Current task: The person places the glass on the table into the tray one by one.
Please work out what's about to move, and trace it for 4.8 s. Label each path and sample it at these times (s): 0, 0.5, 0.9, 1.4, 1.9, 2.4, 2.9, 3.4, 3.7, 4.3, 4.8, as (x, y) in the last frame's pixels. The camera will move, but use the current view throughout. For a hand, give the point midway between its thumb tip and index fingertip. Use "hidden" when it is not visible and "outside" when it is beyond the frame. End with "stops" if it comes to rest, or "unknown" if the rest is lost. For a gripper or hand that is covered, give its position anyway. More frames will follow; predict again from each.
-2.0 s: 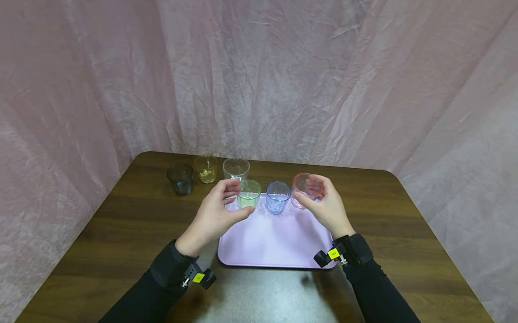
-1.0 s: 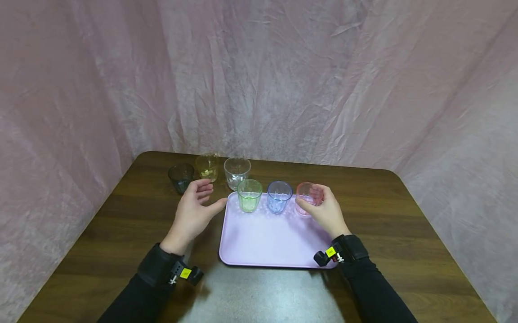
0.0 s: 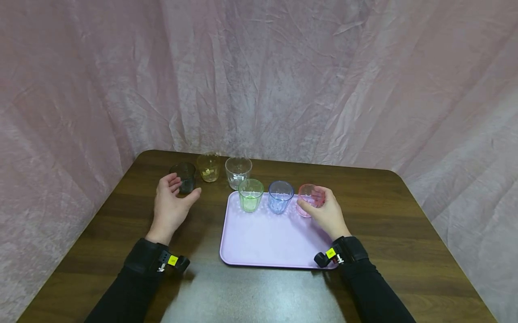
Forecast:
dark gray glass: (185, 178) (185, 178) (185, 178) (185, 178) (183, 176) (184, 176) (182, 176) (185, 170) (197, 167) (222, 167) (244, 172)
left hand: (186, 182) (184, 183) (179, 183) (178, 178) (182, 176) (182, 177) (183, 177) (186, 170) (197, 169) (223, 170) (244, 177)
right hand: (304, 195) (305, 195) (309, 192) (317, 188) (321, 187) (321, 188) (321, 189) (321, 189) (320, 188) (312, 189) (299, 190)

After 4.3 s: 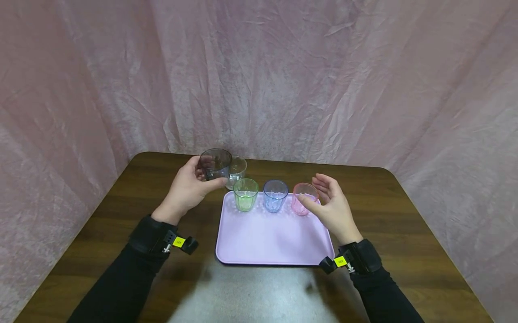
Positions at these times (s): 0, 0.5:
dark gray glass: (216, 167) (238, 171)
left hand: (217, 170) (238, 176)
right hand: (305, 187) (292, 188)

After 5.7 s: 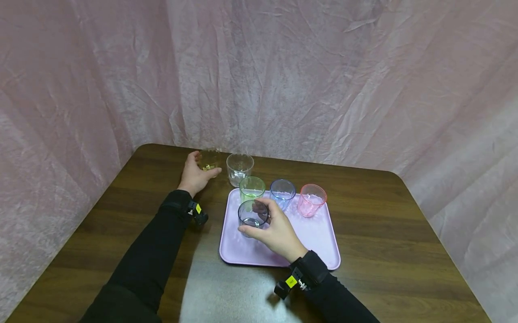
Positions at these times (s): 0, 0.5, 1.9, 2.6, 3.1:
yellow glass: (210, 162) (210, 163) (208, 161) (210, 155) (216, 153)
left hand: (207, 159) (207, 160) (206, 159) (207, 151) (212, 149)
right hand: (247, 214) (245, 218) (254, 215) (270, 214) (281, 213)

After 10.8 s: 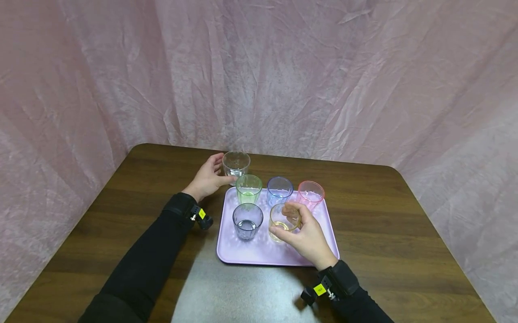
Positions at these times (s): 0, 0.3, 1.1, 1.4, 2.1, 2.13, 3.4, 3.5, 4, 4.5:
clear glass: (236, 167) (237, 167) (236, 166) (236, 166) (235, 166) (235, 166) (222, 163) (222, 162) (223, 161) (232, 161)
left hand: (227, 165) (229, 167) (230, 166) (231, 167) (231, 166) (231, 166) (219, 160) (218, 160) (219, 158) (228, 159)
right hand: (276, 216) (276, 218) (275, 219) (277, 217) (282, 214) (282, 214) (288, 209) (289, 209) (295, 207) (297, 205)

